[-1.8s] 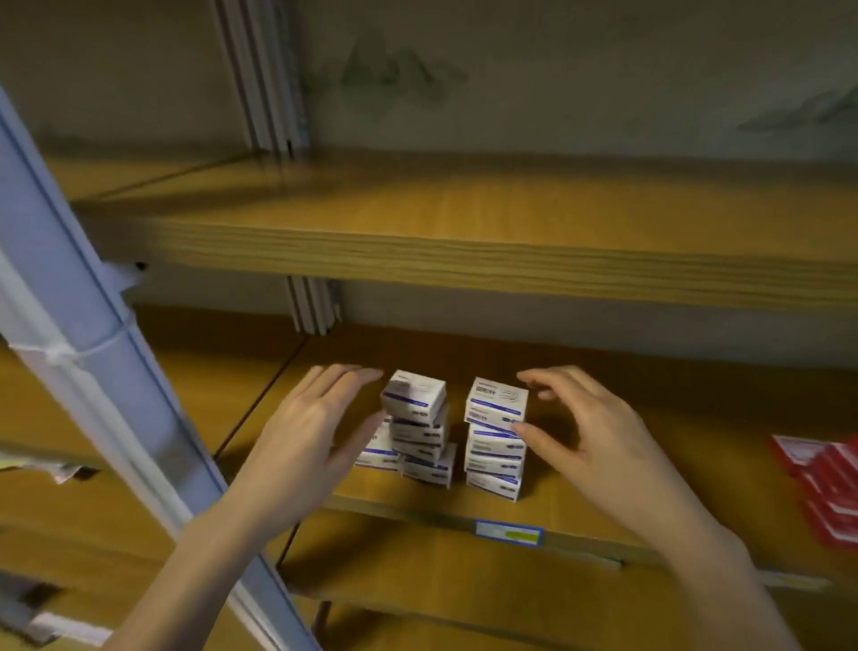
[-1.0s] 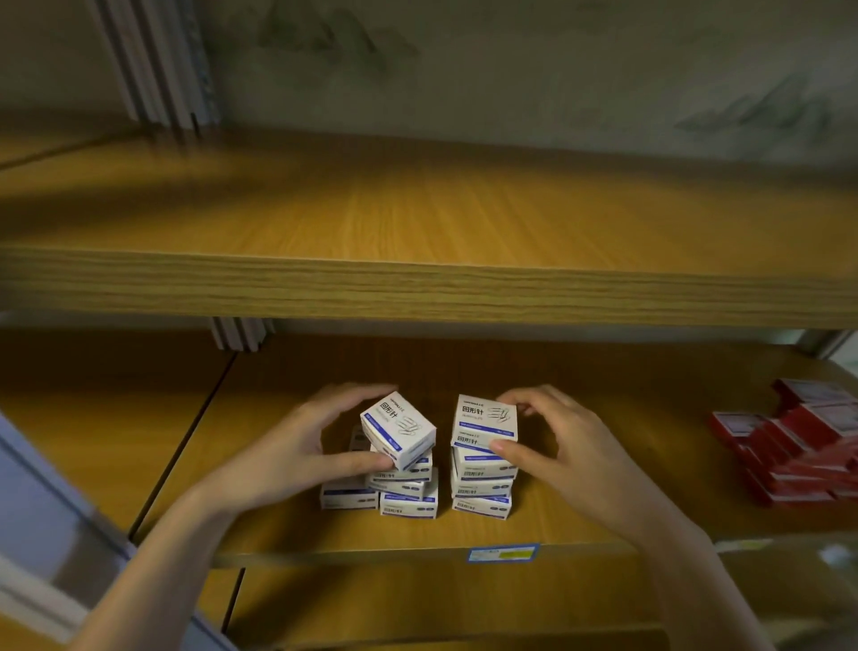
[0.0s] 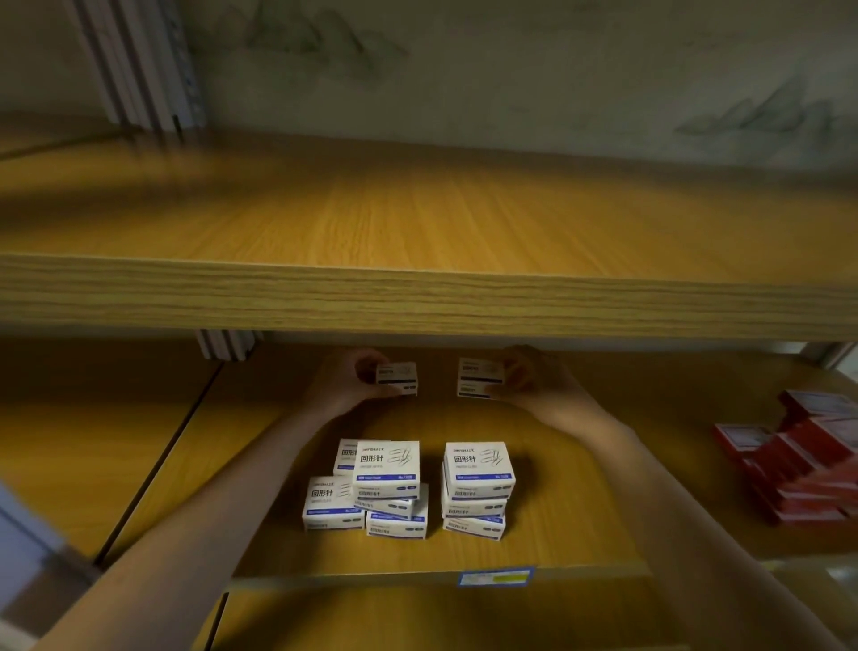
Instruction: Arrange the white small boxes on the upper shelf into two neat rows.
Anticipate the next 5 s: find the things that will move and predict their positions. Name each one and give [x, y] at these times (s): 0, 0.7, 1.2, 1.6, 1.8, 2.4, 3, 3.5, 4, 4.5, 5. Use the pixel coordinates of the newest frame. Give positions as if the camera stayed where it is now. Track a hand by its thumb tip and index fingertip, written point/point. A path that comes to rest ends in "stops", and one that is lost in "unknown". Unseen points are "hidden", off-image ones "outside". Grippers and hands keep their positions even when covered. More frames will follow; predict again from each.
small white and blue box: [480, 378] [444, 377] stops
small white and blue box: [387, 467] [387, 467] [386, 469] [383, 410] [398, 393] stops
small white and blue box: [479, 468] [479, 468] [478, 468] [484, 445] [487, 416] [450, 400] stops
small white and blue box: [386, 506] [386, 506] [386, 506] [386, 506] [386, 506] [386, 506] [386, 506] [385, 485] [405, 426] [399, 438] [396, 432]
small white and blue box: [475, 506] [475, 506] [475, 506] [475, 506] [475, 506] [475, 506] [475, 506] [472, 488] [476, 433] [457, 430] [447, 425]
left hand: [396, 394]/[391, 364] [400, 380]/[384, 340] [371, 507]/[385, 428] [376, 434]/[372, 384] [388, 408]/[390, 374] [392, 414]/[388, 381] [357, 491]/[383, 437] [373, 498]/[388, 448] [401, 430]/[398, 392] [396, 441]/[396, 404] [354, 452]/[363, 426]
right hand: [485, 389]/[491, 355] [456, 373]/[457, 352] [485, 504]/[469, 429] [488, 475]/[483, 427] [487, 439]/[492, 384] [449, 415]/[464, 389] [479, 457]/[466, 433] [476, 514]/[465, 461] [479, 454]/[477, 408] [459, 445]/[467, 403] [477, 448]/[473, 423]

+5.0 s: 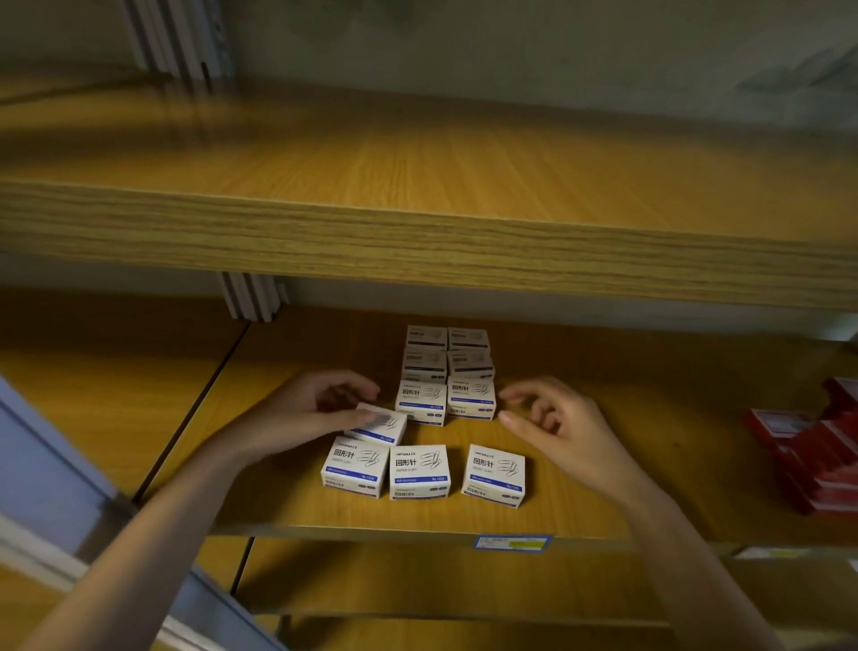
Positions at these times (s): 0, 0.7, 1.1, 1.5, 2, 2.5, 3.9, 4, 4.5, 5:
small white and blue box: [377, 425] [382, 423] [405, 423] [415, 422] [418, 415] stops
small white and blue box: [495, 475] [506, 459] [489, 431] [469, 424] [471, 417] stops
small white and blue box: [355, 466] [355, 466] [355, 466] [355, 466] [356, 466] [408, 457] [417, 458] stops
small white and blue box: [420, 471] [420, 471] [420, 471] [420, 471] [420, 469] [471, 460] stops
left hand: [376, 413]/[385, 389] [362, 428]/[379, 394] [386, 427]/[399, 394] [399, 427]/[404, 393] [334, 488]/[351, 428] [398, 476]/[395, 427] [374, 335]/[390, 336] [376, 328]/[394, 331] [378, 328]/[400, 331] [382, 310]/[408, 317]
right hand: [499, 417]/[496, 392] [506, 478]/[498, 432] [492, 448]/[489, 401] [475, 443]/[479, 398] [416, 493]/[414, 429] [470, 479]/[473, 425] [520, 350]/[482, 349] [518, 341]/[477, 342] [503, 335]/[456, 347] [495, 317]/[473, 319]

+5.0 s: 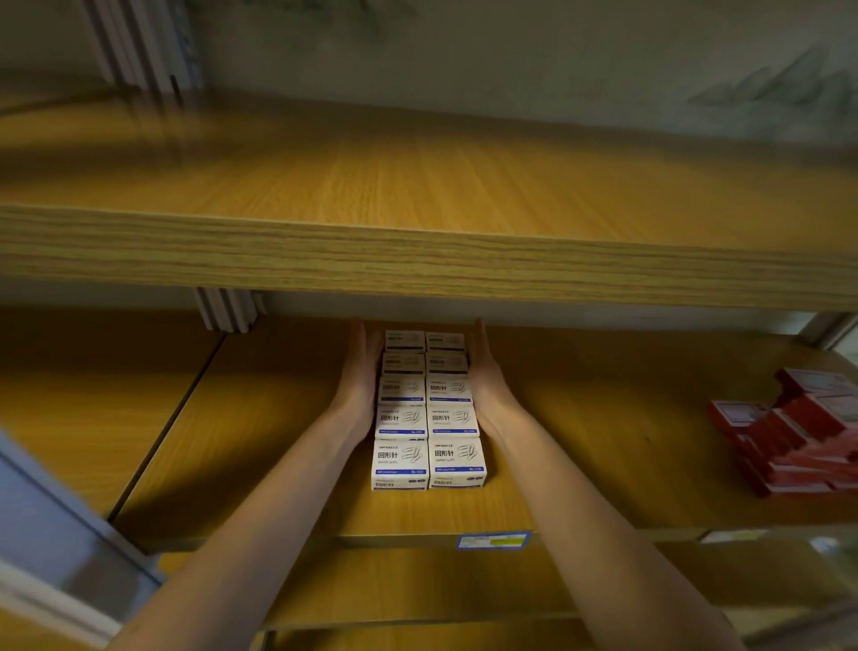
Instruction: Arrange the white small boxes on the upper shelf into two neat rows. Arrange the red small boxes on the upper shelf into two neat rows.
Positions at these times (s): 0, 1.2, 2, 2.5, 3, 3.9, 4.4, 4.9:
small red staple box: hidden hidden outside [707, 357] [681, 359] [662, 355] [629, 352] [627, 357]
small red staple box: hidden hidden [765, 380] [755, 385] [706, 360] [648, 355] [662, 355] [681, 355]
left hand: [359, 318]/[386, 324] [837, 432]/[801, 396] [855, 415]/[819, 370] [689, 368]/[673, 348] [668, 369]/[647, 341] [643, 366]/[632, 342] [609, 365]/[595, 337] outside/[836, 372]
right hand: [471, 321]/[450, 324] outside outside [842, 398]/[820, 368] [780, 373]/[766, 347] [718, 364]/[702, 341] unknown

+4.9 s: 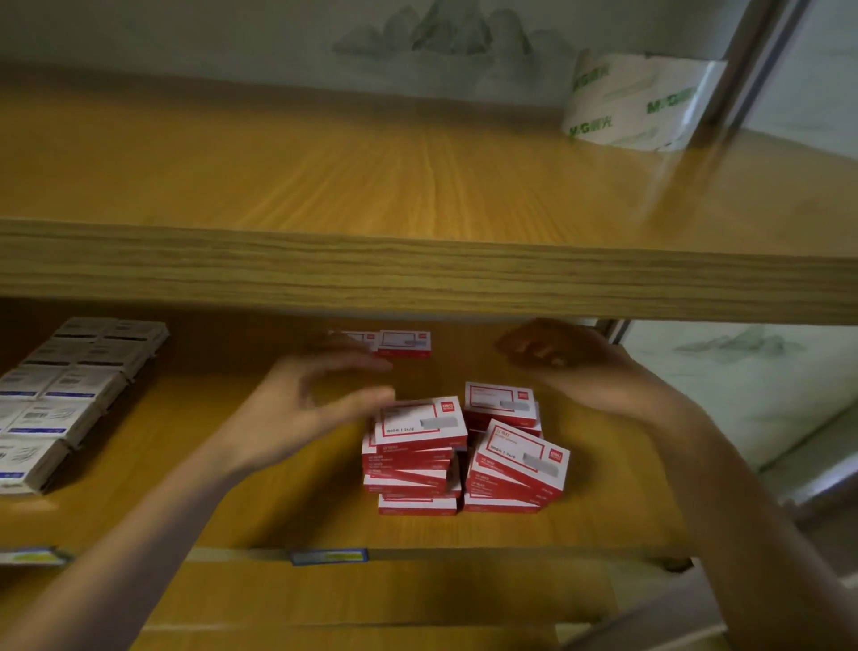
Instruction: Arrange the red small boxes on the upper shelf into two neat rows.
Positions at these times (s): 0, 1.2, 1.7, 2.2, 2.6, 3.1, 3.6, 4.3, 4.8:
small red staple box: [420, 423] hidden hidden [343, 332] stops
small red staple box: [523, 458] hidden hidden [391, 331] stops
small red staple box: hidden [439, 441] [439, 441] [439, 441] [424, 434] [397, 413] [336, 371] [349, 366] [333, 360]
small red staple box: hidden [543, 471] [543, 471] [543, 471] [531, 464] [535, 449] [432, 338] [403, 367] [393, 364]

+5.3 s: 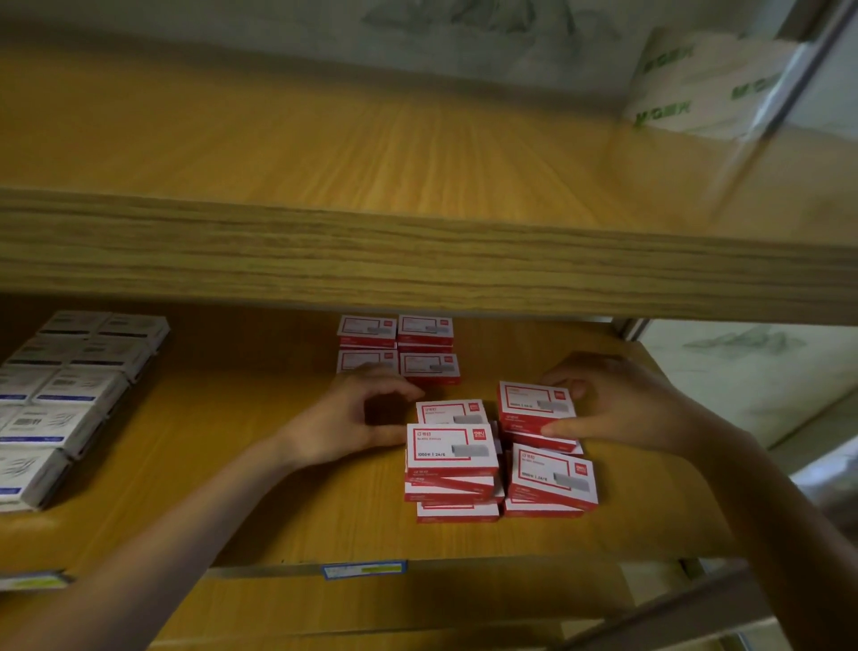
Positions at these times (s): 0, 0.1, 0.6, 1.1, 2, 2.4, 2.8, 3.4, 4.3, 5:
small red staple box: [450, 413] [451, 413] [388, 395] [361, 402] [364, 390] stops
small red staple box: [536, 403] [537, 403] [524, 372] [439, 392] [437, 391] [437, 391] [437, 391] [437, 391] [437, 391] hidden
small red staple box: hidden hidden [464, 422] [464, 422] [464, 422] [465, 424] [463, 424] [363, 359] [369, 356] [369, 354]
small red staple box: hidden hidden [539, 419] [539, 419] [539, 419] [540, 413] [539, 406] [481, 367] [430, 355] [429, 355]
left hand: [415, 431]/[429, 393] [419, 436]/[431, 397] [354, 406]/[371, 367] [331, 410]/[337, 373] [387, 412]/[393, 381] [441, 436]/[454, 403] [440, 440]/[452, 408] [357, 375]/[350, 334] [354, 360]/[340, 336] [464, 419]/[476, 397]
right hand: [541, 425]/[534, 380] [541, 423]/[535, 381] [529, 395]/[528, 358] [445, 400]/[438, 368] [515, 381]/[509, 361] [542, 427]/[537, 387] [546, 423]/[540, 390] [483, 379]/[481, 347] [438, 364]/[437, 339] [542, 435]/[533, 405]

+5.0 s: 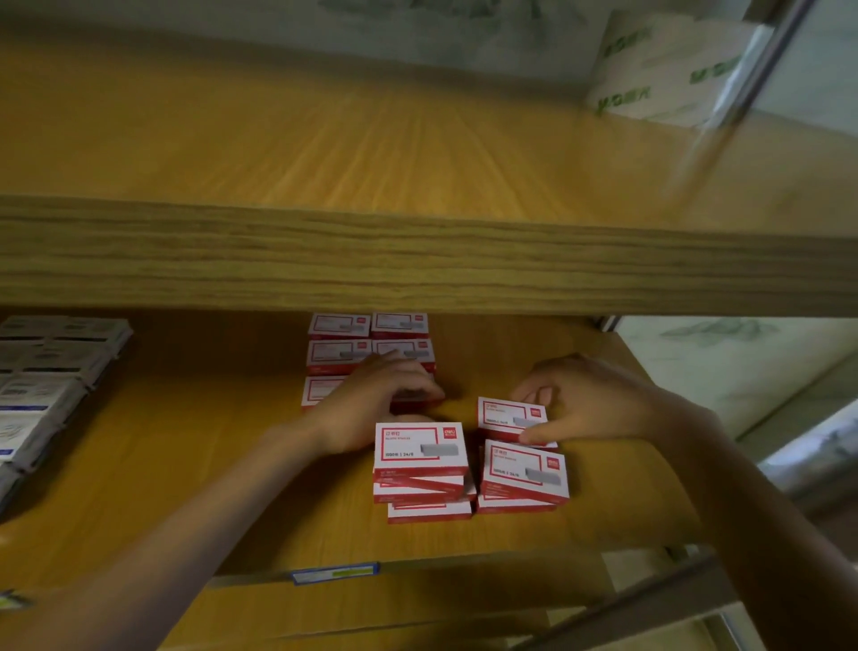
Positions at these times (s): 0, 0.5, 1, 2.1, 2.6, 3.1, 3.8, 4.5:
small red staple box: [512, 417] [569, 410] [571, 430] [409, 383] [397, 381] stops
small red staple box: hidden [519, 431] [502, 428] [313, 389] [319, 385] [306, 381] stops
small red staple box: [420, 447] [420, 447] [420, 447] [420, 447] [420, 447] [423, 447] [330, 427] [326, 425]
small red staple box: [526, 470] [526, 470] [526, 470] [526, 470] [526, 470] [526, 470] [498, 417] [410, 415]
left hand: [437, 416]/[449, 393] [473, 422]/[485, 399] [461, 412]/[478, 399] [304, 402]/[307, 367] [330, 400]/[319, 347] [404, 469]/[411, 414] [315, 444]/[314, 402] [311, 448]/[298, 404]
right hand: [513, 429]/[505, 400] [569, 425]/[566, 391] [567, 445]/[563, 417] [420, 398]/[411, 361] [406, 382]/[409, 360] [536, 491]/[518, 442] [494, 443]/[494, 414] [414, 424]/[404, 393]

